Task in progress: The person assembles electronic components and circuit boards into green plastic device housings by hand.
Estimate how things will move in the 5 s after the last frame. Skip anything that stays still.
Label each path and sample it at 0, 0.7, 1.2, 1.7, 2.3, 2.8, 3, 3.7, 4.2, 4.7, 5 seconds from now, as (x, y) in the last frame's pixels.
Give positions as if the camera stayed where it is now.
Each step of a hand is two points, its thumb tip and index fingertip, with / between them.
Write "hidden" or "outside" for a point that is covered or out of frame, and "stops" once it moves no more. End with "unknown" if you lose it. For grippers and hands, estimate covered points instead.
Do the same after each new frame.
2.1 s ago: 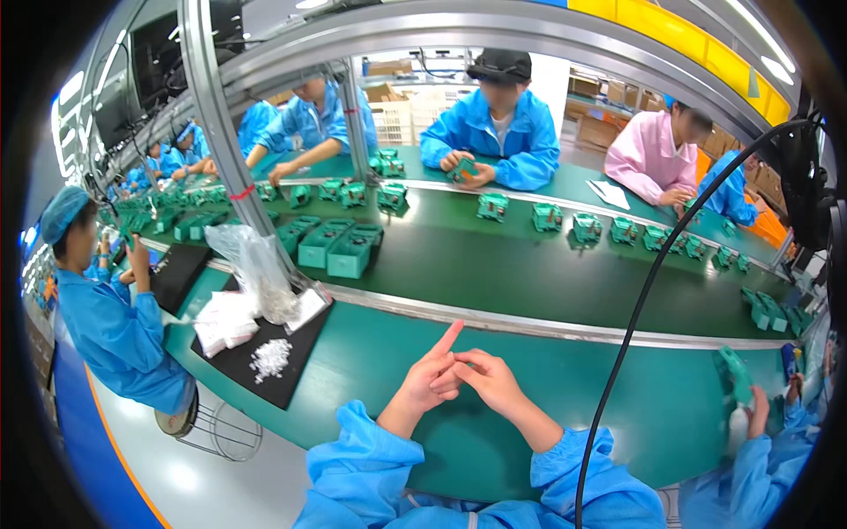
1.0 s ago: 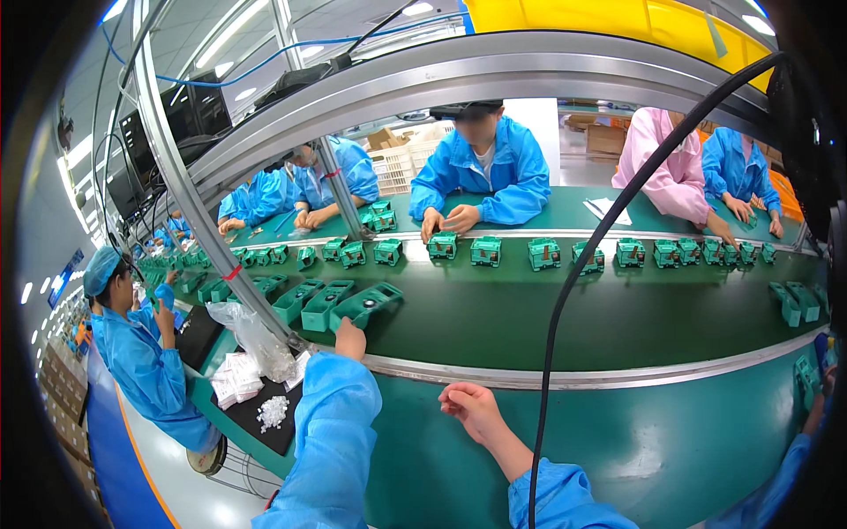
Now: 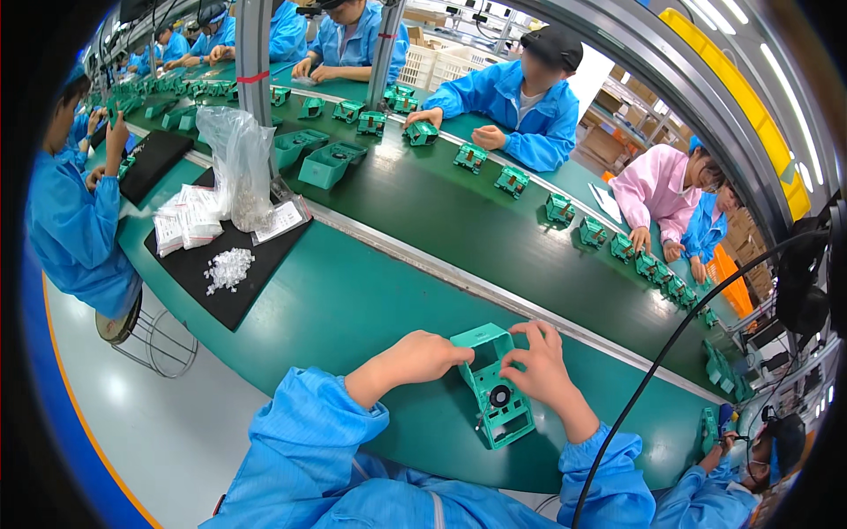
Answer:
green plastic device housing: (494, 386) (493, 384) (493, 386) (494, 388) (493, 394) (492, 395) (491, 395) (490, 396) (628, 399) (669, 434) (711, 422)
left hand: (458, 363)/(465, 363) (457, 363)/(469, 364) (467, 362)/(474, 361) (463, 356)/(469, 354) (460, 357)/(470, 357) (457, 356)/(470, 357) (457, 357)/(470, 358) (457, 355)/(473, 357) (452, 323)/(466, 322) (432, 310)/(452, 314) (424, 309)/(452, 313)
right hand: (507, 375)/(510, 370) (505, 375)/(503, 373) (507, 368)/(506, 367) (506, 370)/(506, 369) (507, 377)/(509, 374) (506, 379)/(507, 373) (505, 378)/(506, 372) (513, 364)/(503, 353) (650, 432)/(649, 425) (681, 428)/(684, 423) (487, 355)/(487, 343)

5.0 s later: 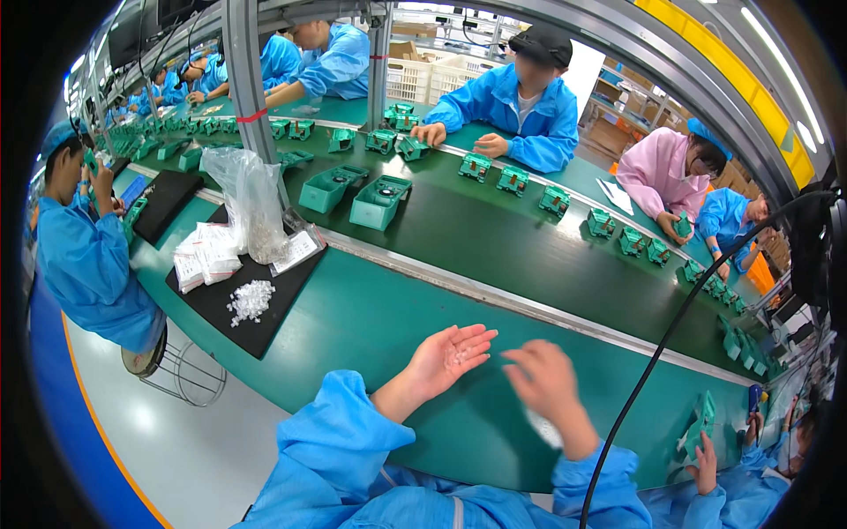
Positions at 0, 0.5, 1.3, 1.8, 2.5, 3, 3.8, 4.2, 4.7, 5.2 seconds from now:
green plastic device housing: (380, 201) (380, 201) (380, 201) (380, 201) (380, 201) (410, 204) (531, 393) (532, 400) (538, 392) (534, 388)
left hand: (452, 328)/(479, 330) (452, 326)/(477, 325) (460, 334)/(468, 336) (460, 337)/(468, 334) (454, 329)/(462, 335) (407, 225)/(403, 221) (516, 459)/(525, 443) (499, 440)/(512, 421) (514, 450)/(517, 436) (516, 453)/(533, 427)
right hand: (517, 368)/(516, 357) (466, 345)/(470, 342) (472, 339)/(476, 335) (472, 338)/(475, 337) (477, 334)/(481, 332) (498, 307)/(499, 312) (533, 399)/(538, 395) (528, 406)/(530, 405) (543, 404)/(546, 402) (545, 402)/(543, 401)

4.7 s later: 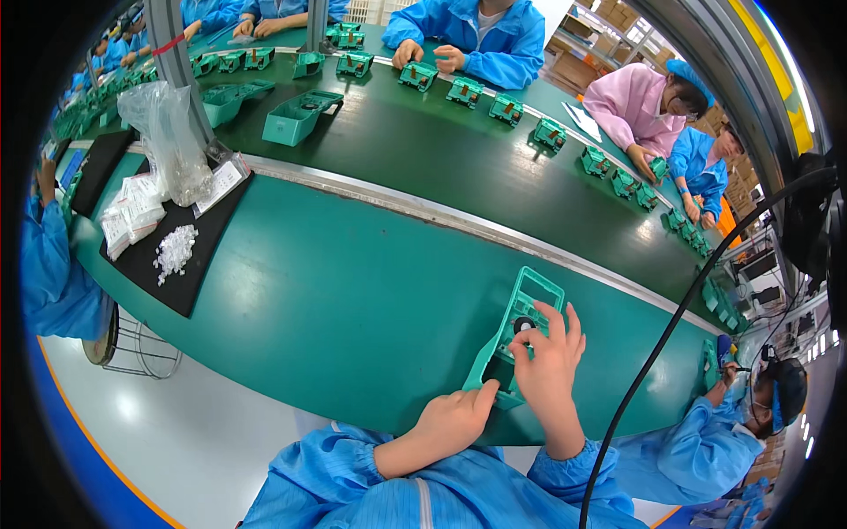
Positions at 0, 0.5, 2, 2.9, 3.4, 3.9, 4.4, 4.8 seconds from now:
green plastic device housing: (515, 337) (507, 331) (494, 322) (495, 317) (512, 309) (549, 321) (624, 340) (650, 340)
left hand: (487, 403)/(489, 388) (490, 407)/(508, 377) (490, 399)/(500, 375) (478, 393)/(487, 374) (469, 393)/(479, 373) (455, 376)/(464, 358) (412, 327)/(429, 325) (429, 325)/(454, 313)
right hand: (517, 348)/(520, 345) (518, 345)/(517, 344) (510, 341)/(522, 325) (530, 330)/(527, 320) (499, 367)/(493, 356) (486, 370)/(493, 355) (615, 387)/(622, 375) (660, 359)/(662, 346)

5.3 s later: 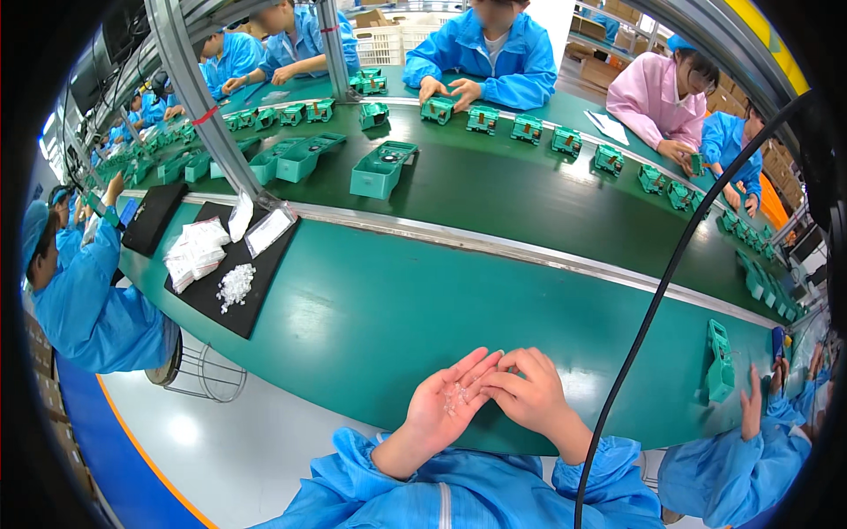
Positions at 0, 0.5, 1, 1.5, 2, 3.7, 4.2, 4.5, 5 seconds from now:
green plastic device housing: (384, 169) (384, 169) (384, 169) (384, 169) (384, 169) (555, 383) (557, 397) stops
left hand: (456, 368)/(484, 352) (471, 382)/(485, 376) (464, 387)/(476, 378) (449, 375)/(466, 374) (443, 380)/(461, 377) (525, 349)/(532, 348) (524, 361)/(532, 361) stops
right hand: (490, 388)/(491, 380) (487, 383)/(491, 379) (477, 388)/(484, 385) (470, 390)/(478, 385) (465, 394)/(471, 391) (585, 360)/(595, 358) (570, 374)/(570, 376) (571, 373)/(570, 374) (569, 360)/(572, 351)

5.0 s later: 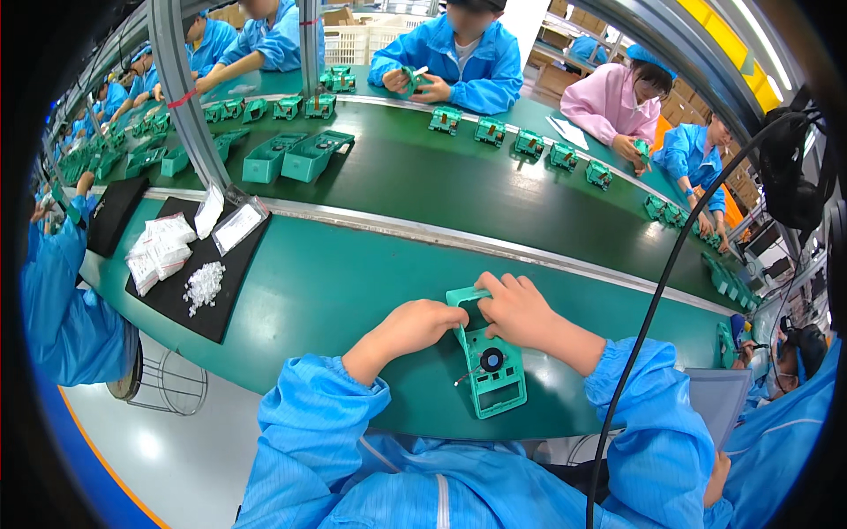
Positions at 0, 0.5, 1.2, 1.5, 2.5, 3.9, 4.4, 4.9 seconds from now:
green plastic device housing: (487, 353) (491, 363) (667, 334) (721, 341) stops
green plastic device housing: (315, 155) (315, 155) (315, 155) (315, 155) (315, 155) (459, 176) (507, 352) (491, 358)
left hand: (456, 326)/(464, 325) (446, 325)/(468, 317) (430, 302)/(441, 300) (431, 286)/(455, 304) (439, 293)/(448, 300) (390, 208)/(392, 203) (457, 330)/(473, 334) (461, 333)/(479, 335)
right hand: (497, 323)/(499, 316) (504, 314)/(486, 289) (671, 343)/(670, 352) (643, 333)/(645, 335) (450, 295)/(454, 293) (480, 275)/(484, 281) (521, 349)/(523, 346) (518, 346)/(519, 347)

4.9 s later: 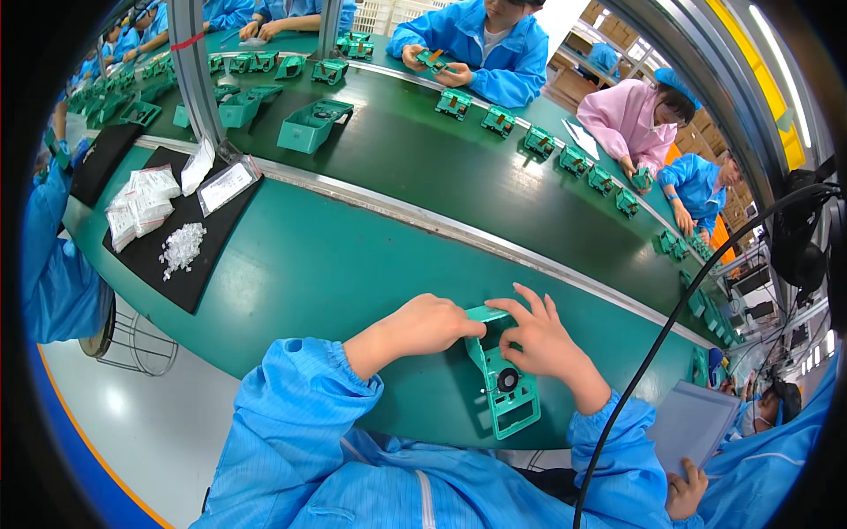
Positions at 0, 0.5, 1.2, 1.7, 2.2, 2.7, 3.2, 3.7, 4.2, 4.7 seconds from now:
green plastic device housing: (503, 372) (501, 374) (503, 362) (653, 351) (676, 369) stops
left hand: (456, 331)/(475, 336) (460, 334)/(477, 338) (451, 329)/(471, 323) (444, 313)/(459, 307) (422, 276)/(430, 279) (395, 252)/(415, 262) (401, 257)/(424, 267) (406, 261)/(430, 273) (419, 266)/(436, 277) (434, 279)/(439, 291)
right hand: (513, 352)/(513, 353) (511, 349)/(505, 344) (525, 330)/(524, 302) (652, 368)/(645, 374) (600, 350)/(615, 350) (648, 475)/(652, 470) (649, 478)/(654, 473) (652, 477)/(655, 471) (652, 478)/(653, 471) (448, 286)/(451, 281)

